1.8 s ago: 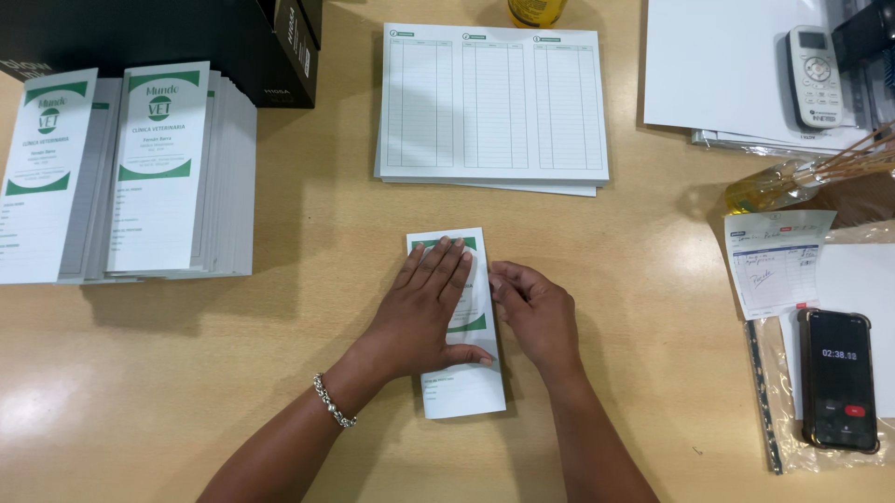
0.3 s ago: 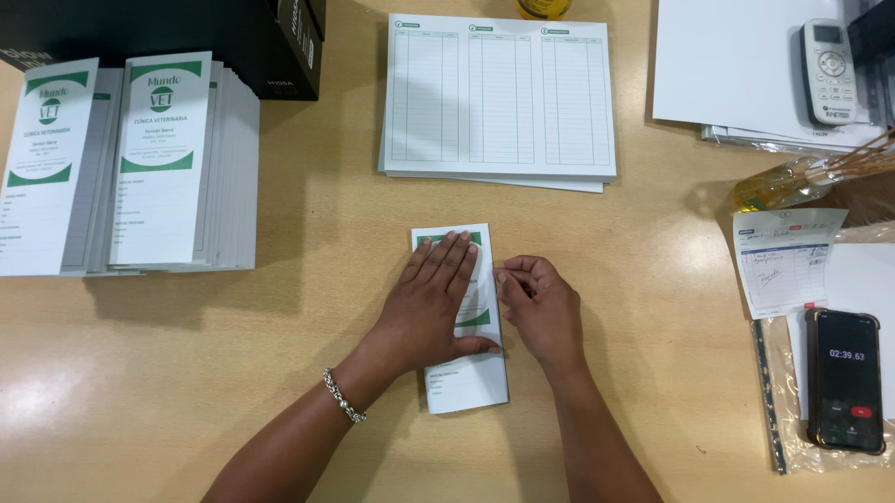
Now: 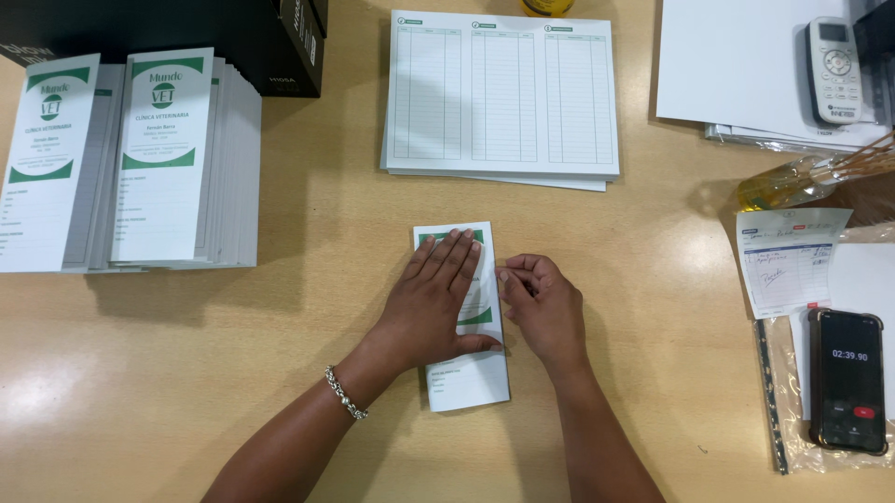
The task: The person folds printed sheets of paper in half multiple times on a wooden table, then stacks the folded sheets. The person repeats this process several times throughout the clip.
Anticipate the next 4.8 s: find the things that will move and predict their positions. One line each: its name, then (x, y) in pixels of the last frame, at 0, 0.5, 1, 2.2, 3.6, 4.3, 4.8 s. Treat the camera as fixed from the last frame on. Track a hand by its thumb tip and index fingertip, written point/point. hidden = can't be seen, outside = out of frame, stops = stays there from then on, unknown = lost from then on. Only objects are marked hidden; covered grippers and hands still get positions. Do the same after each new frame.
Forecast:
green and white folded brochure: (461, 316) (461, 316) (462, 315) (461, 323) (453, 293) (441, 291) (433, 284)
left hand: (503, 345)/(477, 248) (502, 341)/(478, 247) (502, 340)/(477, 248) (486, 390)/(472, 277) (408, 374)/(392, 315) (376, 350)/(385, 309) (369, 342)/(384, 313)
right hand: (505, 277)/(507, 268) (505, 276)/(506, 268) (509, 302)/(511, 294) (496, 313)/(511, 318) (493, 359)/(482, 341) (431, 307)/(435, 271) (428, 298)/(430, 253)

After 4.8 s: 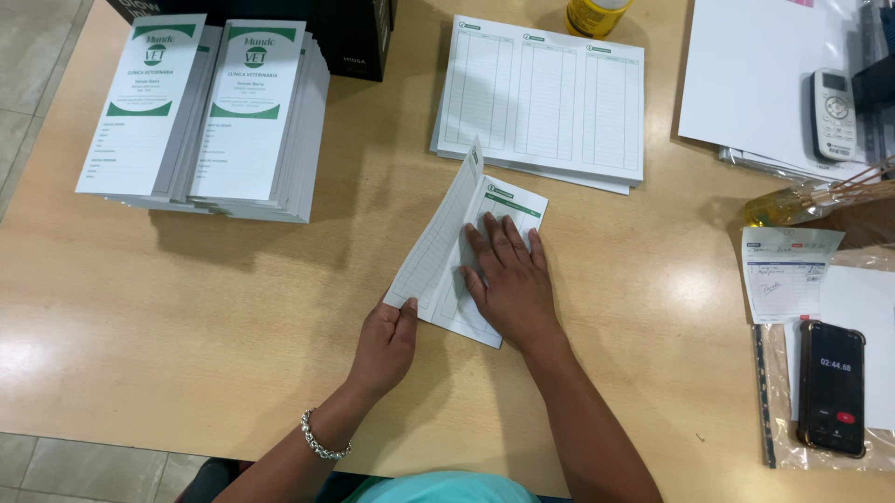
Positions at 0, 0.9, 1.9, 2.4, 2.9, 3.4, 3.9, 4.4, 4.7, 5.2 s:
green and white folded brochure: (468, 256) (492, 296) (480, 297) (461, 298) (461, 295) (473, 295) (496, 332) (496, 332) (487, 251) (462, 269)
left hand: (405, 302)/(420, 279) (413, 253)/(428, 251) (496, 343)/(478, 245) (488, 329)/(478, 254) (453, 289)/(462, 245) (465, 263)/(461, 267) (511, 306)/(509, 300) (521, 292)/(524, 285) (534, 304)/(497, 219) (467, 303)/(415, 219)
right hand: (464, 267)/(468, 229) (551, 286)/(573, 234) (567, 233)/(508, 241) (485, 273)/(476, 253) (453, 303)/(486, 255) (470, 299)/(496, 257) (544, 279)/(554, 269) (552, 279)/(556, 268) (544, 272)/(559, 261) (519, 310)/(521, 280)

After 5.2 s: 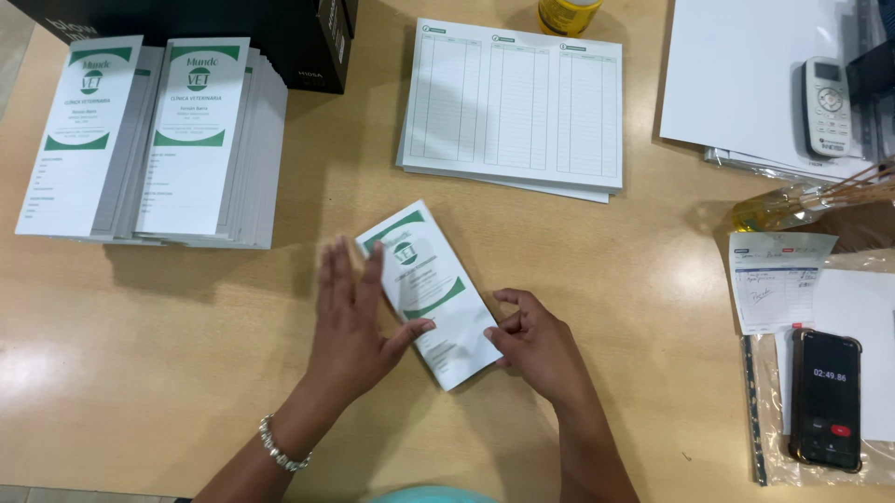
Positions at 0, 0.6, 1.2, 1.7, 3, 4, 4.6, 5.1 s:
green and white folded brochure: (431, 293) (463, 285) stops
left hand: (436, 330)/(377, 244) (489, 294)/(479, 239) (491, 296)/(485, 242) (494, 294)/(485, 240) (494, 290)/(483, 239) (497, 301)/(489, 240) (498, 311)/(492, 245) (499, 315)/(492, 248)
right hand: (491, 334)/(495, 299) (520, 287)/(518, 269) (521, 271)/(512, 256) (522, 273)/(512, 257) (516, 299)/(510, 284) (521, 277)/(518, 249) (527, 246)/(516, 234) (486, 233)/(487, 223)

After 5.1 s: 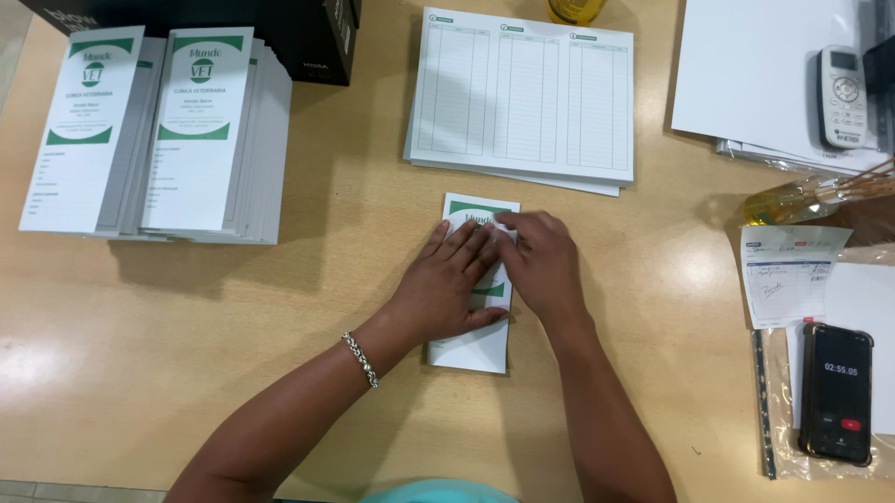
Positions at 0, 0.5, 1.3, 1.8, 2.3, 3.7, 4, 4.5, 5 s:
left hand: (508, 312)/(500, 244) (508, 310)/(495, 248) (507, 308)/(496, 254) (507, 310)/(499, 255) (508, 306)/(498, 256) (462, 228)/(468, 226) (461, 219)/(462, 221) (459, 246)/(464, 239) (458, 247)/(464, 238)
right hand: (496, 229)/(497, 219) (444, 222)/(455, 216) (446, 226)/(460, 220) (449, 200)/(467, 201) (448, 215)/(468, 213) (463, 257)/(471, 249) (446, 252)/(460, 256) (436, 291)/(450, 295) (424, 356)/(431, 357)

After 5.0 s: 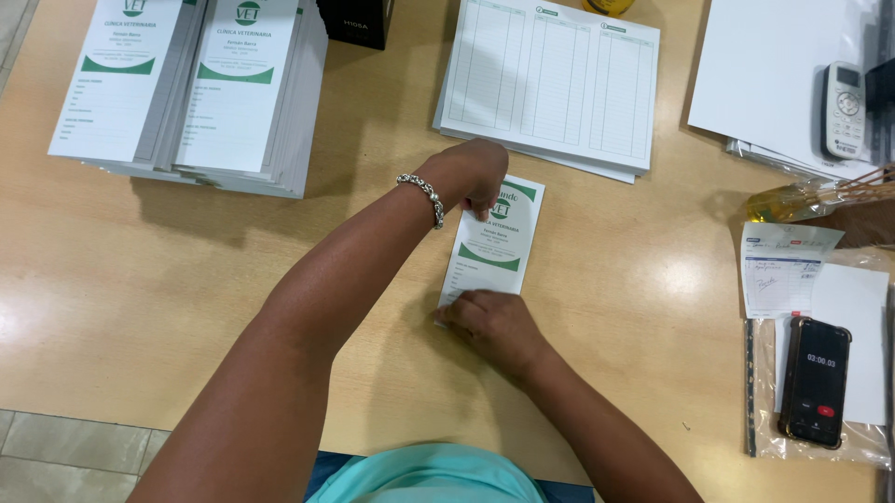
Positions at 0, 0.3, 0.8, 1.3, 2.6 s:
green and white folded brochure: (491, 254) (489, 256) (489, 253) (455, 278) (261, 85)
left hand: (480, 216)/(486, 208) (480, 218)/(486, 210) (482, 221)/(484, 208) (455, 265)/(445, 245) (307, 109)/(272, 53)
right hand: (442, 316)/(448, 318) (462, 306)/(459, 300) (460, 309)/(461, 303) (515, 269)/(516, 256) (505, 274)/(500, 270)

